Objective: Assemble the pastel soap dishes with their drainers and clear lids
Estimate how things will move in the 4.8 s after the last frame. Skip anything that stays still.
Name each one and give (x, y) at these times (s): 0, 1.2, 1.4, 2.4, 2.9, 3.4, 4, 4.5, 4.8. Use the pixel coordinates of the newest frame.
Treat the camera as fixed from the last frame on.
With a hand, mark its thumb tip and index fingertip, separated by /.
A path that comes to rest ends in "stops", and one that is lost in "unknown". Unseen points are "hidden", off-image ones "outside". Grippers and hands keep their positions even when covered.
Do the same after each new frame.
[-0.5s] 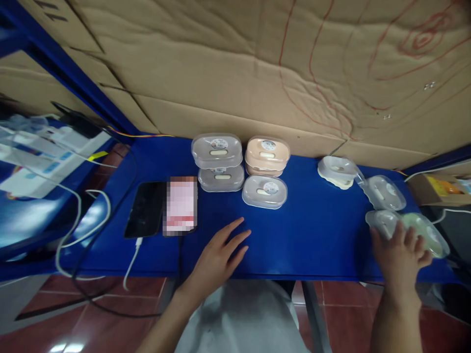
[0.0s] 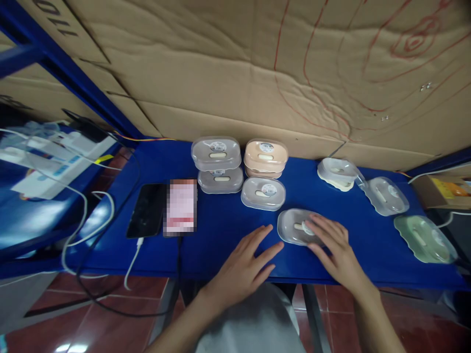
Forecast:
clear lid with sticker: (299, 226) (348, 231) stops
grey slotted drainer: (297, 228) (345, 233) stops
grey slotted drainer: (337, 173) (301, 208) (304, 220) hidden hidden (248, 237) (261, 229) (263, 220) (263, 220)
cream soap dish base: (336, 183) (329, 189) (328, 188) (287, 221) (265, 240) (266, 248) (261, 254) (264, 242) hidden
left hand: (271, 263)/(283, 245) (296, 225)/(303, 217) (304, 241)/(308, 235) unknown
right hand: (314, 239)/(308, 220) (324, 200)/(315, 190) (321, 201)/(317, 192) unknown

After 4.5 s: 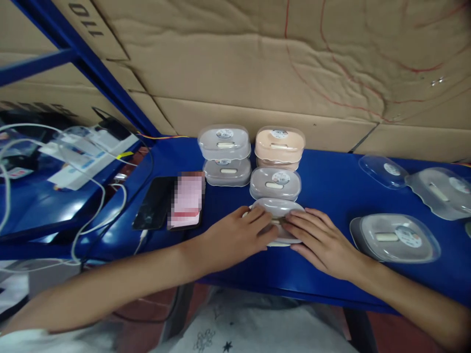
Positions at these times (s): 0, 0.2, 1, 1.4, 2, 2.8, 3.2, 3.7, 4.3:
clear lid with sticker: (384, 171) (384, 171) (384, 171) (377, 168) (359, 174) (283, 222) (282, 225) (283, 217) (341, 165)
grey slotted drainer: (277, 219) (277, 219) (278, 225) (279, 227) (280, 225) (280, 226) (280, 229) (281, 221) (338, 169)
left hand: (265, 236)/(272, 232) (266, 244)/(270, 229) (262, 247)/(262, 235) (261, 246)/(269, 237) (262, 242)/(278, 219) (262, 244)/(276, 219) (264, 248)/(274, 221) (264, 237)/(277, 217) (255, 215)/(269, 198)
right hand: (293, 244)/(280, 225) (295, 241)/(280, 228) (288, 250)/(281, 238) (372, 183)/(361, 163) (376, 184)/(364, 167) (301, 246)/(285, 223) (301, 256)/(285, 234) (301, 245)/(286, 224) (394, 191)/(386, 165)

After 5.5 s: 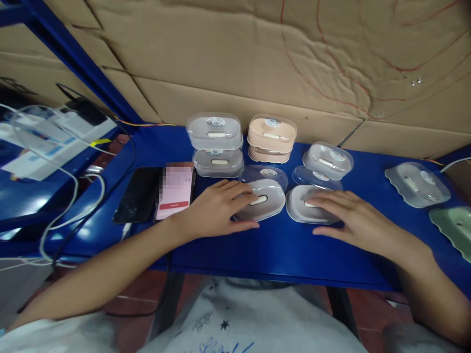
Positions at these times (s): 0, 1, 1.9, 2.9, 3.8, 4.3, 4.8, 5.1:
grey slotted drainer: (261, 200) (264, 186) (259, 207) stops
cream soap dish base: (263, 216) (258, 227) stops
cream soap dish base: (305, 219) (315, 223) stops
clear lid with sticker: (329, 158) (329, 156) hidden hidden (342, 140) stops
grey slotted drainer: (327, 163) (327, 163) (324, 157) (362, 161) stops
cream soap dish base: hidden hidden (312, 165) (313, 164) (318, 165) (316, 162) (328, 166) (328, 167)
clear lid with sticker: (273, 127) (273, 127) (282, 132) hidden hidden hidden hidden hidden
peach slotted drainer: (272, 133) (272, 133) (272, 133) (272, 133) (272, 133) (289, 165) (287, 171) (287, 171)
cream soap dish base: hidden hidden hidden (273, 149) (280, 139) (271, 138) stops
left hand: (257, 220)/(258, 200) (244, 185)/(254, 181) (275, 139)/(277, 135) (285, 170)/(290, 165) (278, 153)/(285, 149) (286, 169)/(285, 170) (253, 149)/(263, 129) (218, 154)/(212, 115)
right hand: (315, 226)/(305, 205) (337, 169)/(333, 151) (322, 170)/(318, 165) (322, 177)/(314, 177) (323, 169)/(316, 164) (319, 173)/(316, 163) (331, 156)/(315, 152) (294, 149)/(276, 140)

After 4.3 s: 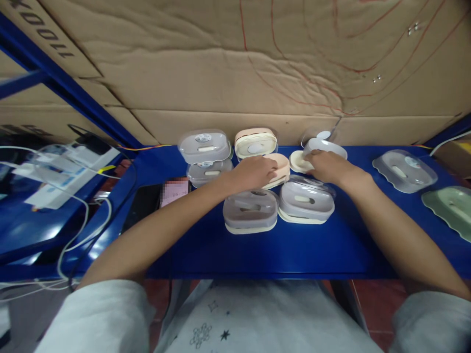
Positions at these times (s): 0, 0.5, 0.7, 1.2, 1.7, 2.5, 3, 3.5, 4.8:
peach slotted drainer: (274, 168) (257, 179) stops
clear lid with sticker: (205, 142) (206, 143) (207, 143) (222, 150) (306, 137) hidden hidden hidden hidden
grey slotted drainer: (205, 148) (207, 150) (207, 151) (221, 158) (256, 140) (265, 135) (287, 140) (285, 142) (309, 158)
cream soap dish base: hidden hidden hidden hidden hidden (260, 156) (266, 168) stops
clear lid with sticker: hidden hidden hidden hidden (193, 148) (193, 148) (209, 146) (208, 140) (266, 142)
green slotted drainer: hidden hidden hidden hidden (192, 153) (192, 153) (209, 151) (210, 146) (221, 142)
left hand: (273, 172)/(273, 173) (236, 157)/(244, 139) (208, 166)/(200, 132) (222, 171)/(216, 137) (258, 151)/(250, 140) (257, 158)/(257, 125) (208, 160)/(209, 134) (211, 150)/(209, 130) (220, 143)/(219, 142)
right hand: (308, 172)/(305, 163) (311, 154)/(299, 153) (272, 153)/(256, 147) (231, 172)/(211, 138) (299, 140)/(301, 133) (278, 141)/(268, 135) (296, 145)/(288, 145) (283, 136)/(276, 115) (300, 135)/(291, 126)

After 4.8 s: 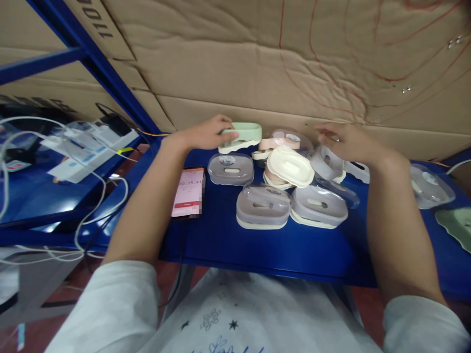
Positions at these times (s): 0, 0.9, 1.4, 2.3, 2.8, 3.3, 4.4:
green slotted drainer: (241, 135) (218, 142) (218, 142) (207, 145) (212, 148) stops
clear lid with sticker: (230, 166) (226, 167) (218, 158) (230, 151) hidden hidden hidden
grey slotted drainer: (230, 171) (225, 172) (219, 171) (238, 142) (242, 139) stops
clear lid with sticker: (431, 184) (431, 184) (431, 184) (431, 184) (424, 164) (419, 148) hidden
left hand: (240, 137)/(237, 136) (228, 130)/(228, 124) (219, 166)/(231, 153) (224, 145)/(220, 132) (229, 139)/(229, 130) (242, 137)/(246, 127) (242, 149)/(246, 140)
right hand: (320, 137)/(311, 128) (239, 160)/(230, 161) (228, 179)/(228, 178) (238, 132)/(242, 128) unknown

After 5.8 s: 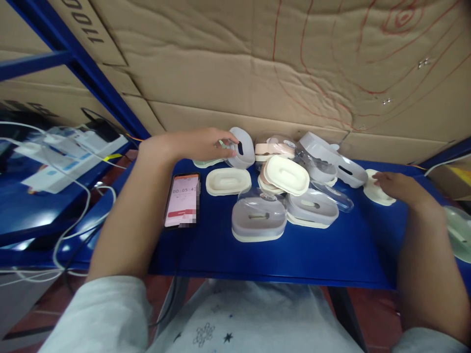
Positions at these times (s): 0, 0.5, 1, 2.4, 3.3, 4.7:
green slotted drainer: (458, 230) (395, 208) (346, 191) (255, 147) (258, 139) (258, 139)
clear lid with sticker: (461, 227) (401, 206) (356, 190) hidden hidden hidden
cream soap dish base: hidden hidden hidden (248, 167) (244, 177) (247, 187)
left hand: (238, 154)/(240, 145) (238, 144)/(242, 133) (273, 206)/(282, 119) (252, 186)/(237, 136) (239, 192)/(243, 172) (252, 273)/(255, 268)

